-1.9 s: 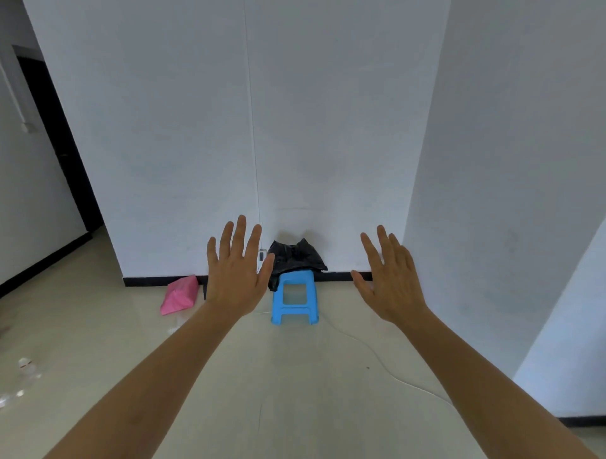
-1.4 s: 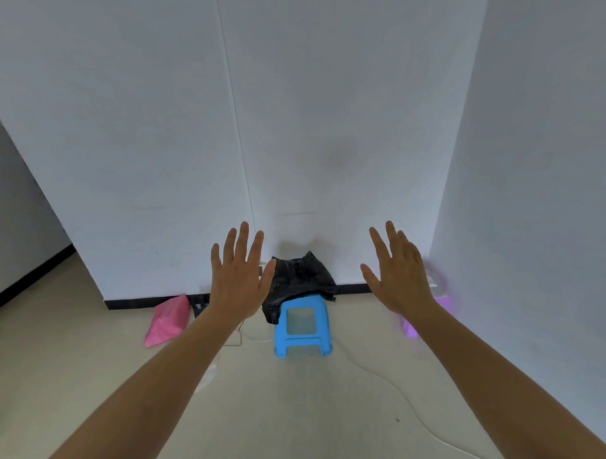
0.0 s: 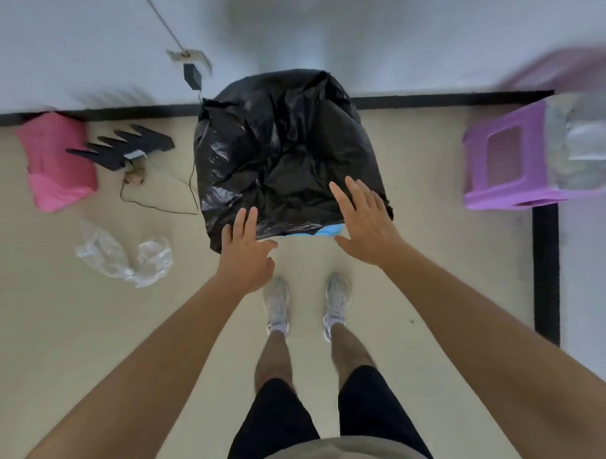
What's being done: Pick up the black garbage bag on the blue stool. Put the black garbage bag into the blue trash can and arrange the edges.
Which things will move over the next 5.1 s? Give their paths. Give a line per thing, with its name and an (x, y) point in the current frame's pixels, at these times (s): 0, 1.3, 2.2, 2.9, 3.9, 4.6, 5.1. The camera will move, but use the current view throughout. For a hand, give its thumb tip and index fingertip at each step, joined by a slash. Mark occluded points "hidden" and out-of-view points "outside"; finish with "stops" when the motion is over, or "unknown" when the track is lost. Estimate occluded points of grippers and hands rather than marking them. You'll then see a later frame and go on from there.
black garbage bag: (287, 156) (493, 310) outside outside outside outside outside
left hand: (270, 255)/(277, 239) (488, 269)/(537, 244) unknown
right hand: (339, 235)/(337, 184) outside outside outside outside outside outside

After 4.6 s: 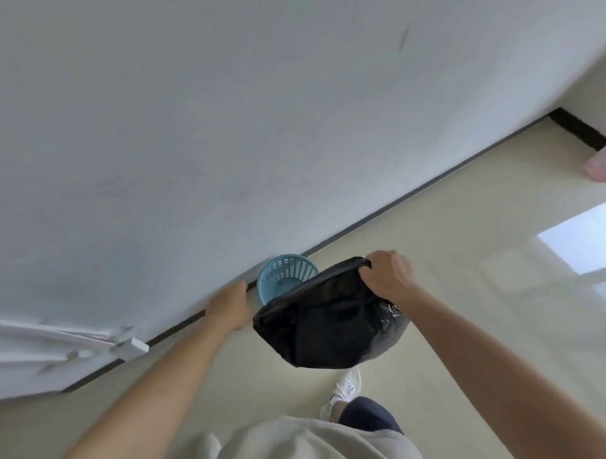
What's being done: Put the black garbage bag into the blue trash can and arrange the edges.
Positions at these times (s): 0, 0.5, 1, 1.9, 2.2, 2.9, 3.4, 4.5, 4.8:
black garbage bag: (329, 319) (344, 263) (295, 262) (290, 282) (290, 294) (294, 299) (295, 293) stops
blue perforated trash can: (285, 276) (285, 276) (285, 276) (285, 276) (285, 276) (285, 276) (285, 276) (285, 276) (303, 296)
left hand: (246, 308)/(243, 290) (278, 261)/(280, 260) (281, 277)/(268, 276) (277, 292)/(275, 293) (276, 299)/(277, 302) (270, 288)/(275, 278) (259, 294)/(266, 287) (260, 286)/(261, 278) (277, 280)/(272, 272)
right hand: (370, 267)/(377, 277) (383, 224)/(389, 231) (325, 263)/(331, 258) (302, 285)/(299, 279) (299, 291)/(302, 294) (308, 284)/(305, 277) (318, 272)/(304, 262) (305, 269)/(310, 260) (303, 270)/(303, 261)

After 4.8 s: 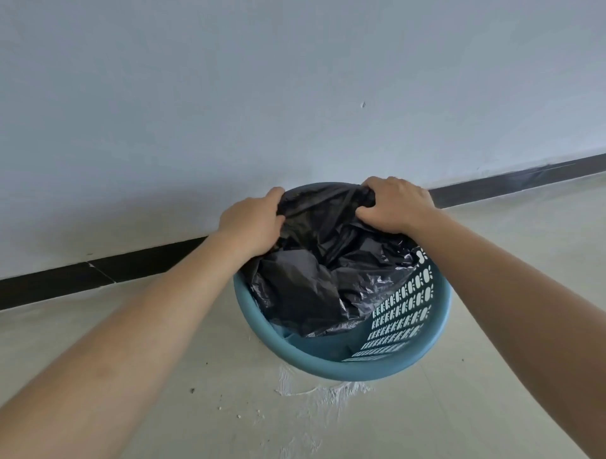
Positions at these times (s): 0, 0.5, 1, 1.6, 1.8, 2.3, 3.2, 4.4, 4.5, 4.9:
black garbage bag: (327, 257) (331, 225) (351, 232) (351, 263) (350, 253) (352, 247) (338, 247) (332, 255) (326, 255) (316, 248)
blue perforated trash can: (342, 289) (331, 266) (339, 274) (346, 332) (346, 332) (346, 332) (327, 321) (330, 285) (324, 286) (310, 255)
left hand: (286, 212)/(280, 193) (258, 200)/(247, 199) (341, 230)/(307, 242) (288, 323)/(326, 322) (293, 332)/(322, 312) (330, 310)/(350, 284) (283, 247)/(264, 260) (259, 243)/(261, 231) (251, 241)/(248, 231) (253, 219)/(230, 185)
right hand: (361, 208)/(363, 191) (393, 195)/(404, 218) (431, 215)/(446, 198) (428, 302)/(434, 301) (431, 310)/(426, 312) (466, 285)/(465, 278) (410, 210)/(407, 181) (403, 246)/(405, 183) (395, 247)/(401, 186) (362, 208)/(382, 169)

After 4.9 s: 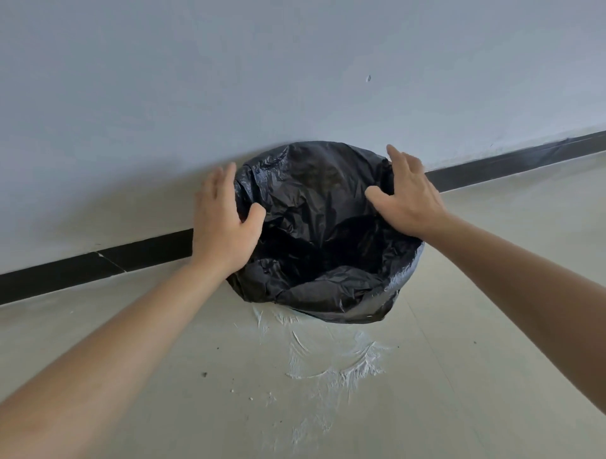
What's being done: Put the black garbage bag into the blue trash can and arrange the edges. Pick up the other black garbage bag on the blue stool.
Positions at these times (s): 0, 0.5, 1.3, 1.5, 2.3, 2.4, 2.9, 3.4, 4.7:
black garbage bag: (322, 230) (309, 212) stops
left hand: (256, 203)/(232, 169) outside unknown
right hand: (369, 189)/(389, 147) (365, 26)/outside unknown

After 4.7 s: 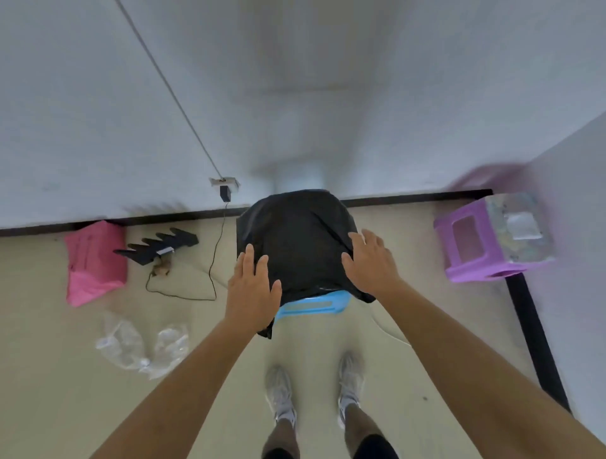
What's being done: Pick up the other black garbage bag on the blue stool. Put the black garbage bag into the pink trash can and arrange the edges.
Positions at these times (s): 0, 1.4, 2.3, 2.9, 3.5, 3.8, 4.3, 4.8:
black garbage bag: (301, 246) (418, 381) hidden hidden hidden hidden hidden hidden
left hand: (277, 277)/(264, 253) (415, 354)/(447, 321) unknown
right hand: (346, 252)/(354, 233) (479, 448)/(535, 422) unknown

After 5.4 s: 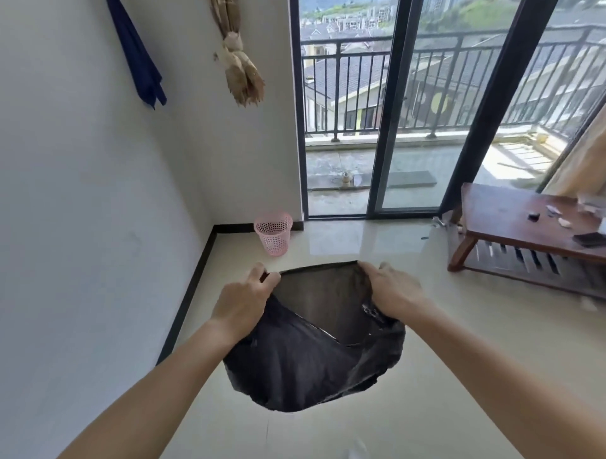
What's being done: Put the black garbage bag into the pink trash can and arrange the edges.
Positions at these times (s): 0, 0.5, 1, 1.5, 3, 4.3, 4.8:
black garbage bag: (314, 339) (297, 204) (265, 167) (274, 157) (274, 233) (274, 224) (276, 224)
left hand: (250, 293)/(266, 286) (268, 181)/(261, 179) (244, 162)/(238, 148) (246, 166)/(248, 157) (263, 223)/(267, 220) (266, 217)/(262, 213) (265, 223)/(263, 222)
right hand: (377, 283)/(358, 256) (324, 177)/(320, 163) (304, 153)/(298, 149) (305, 148)/(303, 146) (284, 233)/(283, 235) (285, 215)/(281, 214) (285, 212)/(290, 213)

